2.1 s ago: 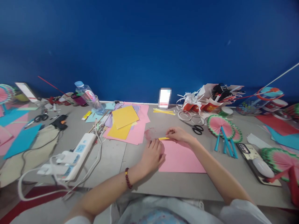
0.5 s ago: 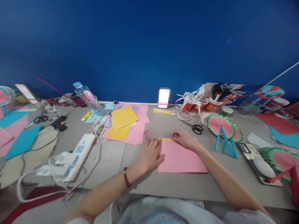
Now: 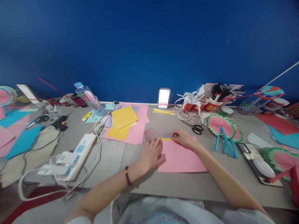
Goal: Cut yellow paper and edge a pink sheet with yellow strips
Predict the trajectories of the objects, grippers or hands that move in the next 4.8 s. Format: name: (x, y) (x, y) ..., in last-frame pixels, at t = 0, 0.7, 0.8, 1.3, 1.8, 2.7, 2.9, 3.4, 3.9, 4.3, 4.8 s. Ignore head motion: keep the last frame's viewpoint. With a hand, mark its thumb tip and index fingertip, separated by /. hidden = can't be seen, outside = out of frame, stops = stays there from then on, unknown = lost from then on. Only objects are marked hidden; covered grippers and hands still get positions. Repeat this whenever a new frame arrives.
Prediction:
left hand: (164, 154)/(162, 141) (161, 147)/(164, 138) (159, 145)/(160, 136) (176, 156)/(176, 143) (175, 157)/(175, 144) (175, 157)/(176, 145) (175, 157)/(176, 145) (176, 157)/(176, 144) stops
right hand: (173, 139)/(173, 140) (172, 138)/(173, 139) (172, 138)/(173, 139) (174, 140)/(173, 139) (175, 141)/(174, 138) (182, 140)/(178, 141) (182, 140)/(178, 141) (182, 140)/(179, 141) (182, 140)/(178, 141) (183, 139)/(179, 141) (186, 146)/(179, 142)

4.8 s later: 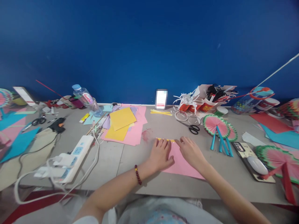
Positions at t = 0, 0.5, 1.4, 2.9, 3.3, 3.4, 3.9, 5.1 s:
pink paper sheet: (177, 156) (174, 153) (161, 152) (161, 140) (167, 137) stops
yellow paper strip: (173, 141) (173, 138) (166, 140) (174, 142) (178, 145) (178, 145) (178, 145) (180, 142)
yellow paper strip: hidden hidden (160, 112) (173, 126) (196, 144) (198, 147) (183, 145) (172, 155)
left hand: (173, 157)/(172, 142) (170, 154)/(168, 139) (172, 157)/(164, 135) (172, 160)/(172, 156) (162, 153)/(164, 153) (162, 153)/(165, 150) (160, 147)/(164, 150) (168, 156)/(165, 160)
right hand: (182, 145)/(176, 142) (183, 145)/(177, 142) (169, 113)/(167, 112) (175, 129)/(172, 127) (195, 144)/(192, 139) (197, 147)/(194, 141) (183, 154)/(182, 155) (170, 157)/(168, 154)

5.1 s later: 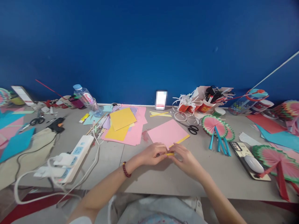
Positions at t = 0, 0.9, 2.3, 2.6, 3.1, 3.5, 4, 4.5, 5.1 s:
pink paper sheet: (168, 136) (160, 132) (176, 150) (170, 147) (171, 148) (170, 142) (173, 141) (172, 143) (174, 147)
yellow paper strip: (180, 141) (162, 148) (169, 156) (160, 148) (161, 157) (168, 154) (175, 154) (171, 155) (160, 151)
yellow paper strip: (172, 154) (174, 165) (171, 136) (172, 135) (174, 135) (172, 135) (171, 138) (175, 137) (174, 147)
left hand: (168, 155)/(165, 159) (155, 142)/(161, 138) (174, 160)/(177, 157) (168, 154)/(169, 156) (156, 151)/(161, 149) (163, 156)/(165, 151) (169, 158)/(170, 153) (168, 155)/(169, 145) (169, 158)/(165, 141)
right hand: (170, 156)/(168, 154) (171, 165)/(171, 169) (167, 130)/(168, 132) (168, 131)/(169, 133) (168, 132)/(170, 133) (168, 132)/(170, 135) (166, 134)/(171, 138) (171, 135)/(173, 137) (173, 146)/(174, 147)

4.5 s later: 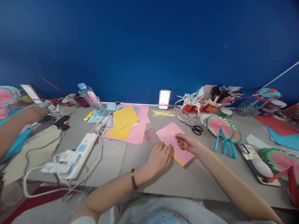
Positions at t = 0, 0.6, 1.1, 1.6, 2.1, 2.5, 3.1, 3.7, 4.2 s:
pink paper sheet: (176, 143) (177, 147) (168, 150) (167, 150) (168, 145) (164, 138) (166, 136) stops
yellow paper strip: (174, 156) (163, 151) (159, 138) (162, 136) (172, 131) (175, 137) (180, 138) stops
yellow paper strip: (178, 138) (178, 147) (181, 151) (178, 162) (181, 154) (179, 163) (171, 151) (169, 154) (169, 154)
left hand: (171, 156)/(172, 146) (172, 158)/(168, 141) (155, 144)/(163, 138) (160, 145)/(160, 144) (170, 150)/(169, 137) (169, 152)/(168, 137) (162, 151)/(169, 143) stops
right hand: (175, 135)/(177, 137) (176, 146)/(177, 147) (177, 147)/(180, 151) (177, 162)/(179, 165) (178, 155)/(179, 158) (178, 164)/(178, 166) (172, 151)/(172, 153) (170, 154)/(170, 156) (170, 155)/(170, 155)

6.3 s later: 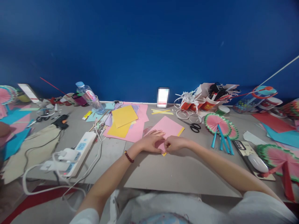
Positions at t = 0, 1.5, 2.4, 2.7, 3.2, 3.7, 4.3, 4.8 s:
yellow paper strip: (179, 134) (180, 133) (181, 129) stops
yellow paper strip: (166, 152) (168, 150) (171, 145) stops
left hand: (164, 155)/(167, 141) (165, 156)/(168, 135) (164, 155)/(167, 138) (165, 156)/(168, 137) (164, 156)/(168, 136) (165, 156)/(168, 137) (164, 160)/(169, 149) (164, 165)/(167, 158)
right hand: (167, 152)/(169, 153) (170, 151)/(171, 152) (171, 144)/(173, 145) stops

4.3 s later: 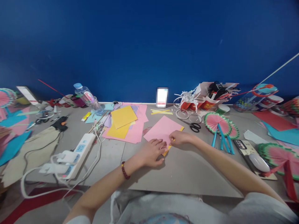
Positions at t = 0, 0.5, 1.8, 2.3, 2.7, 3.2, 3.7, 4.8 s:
pink paper sheet: (164, 134) (164, 135) (164, 135) (163, 134) (162, 134) (161, 136) (162, 140) (163, 140)
yellow paper strip: (171, 146) (170, 146) (173, 143) (173, 143) (173, 141) (173, 140) (175, 143) (177, 145)
left hand: (164, 161)/(169, 150) (164, 166)/(166, 159) (167, 157)/(171, 150) (166, 158)/(171, 149) (168, 159)/(171, 152) (167, 154)/(169, 149) (166, 158)/(169, 148) (167, 158)/(171, 151)
right hand: (171, 145)/(174, 144) (171, 145)/(174, 144) (176, 141)/(179, 143) (178, 139)/(180, 141) (182, 132)/(180, 133) (178, 148)/(170, 146) (176, 142)/(174, 134) (178, 155)/(176, 157)

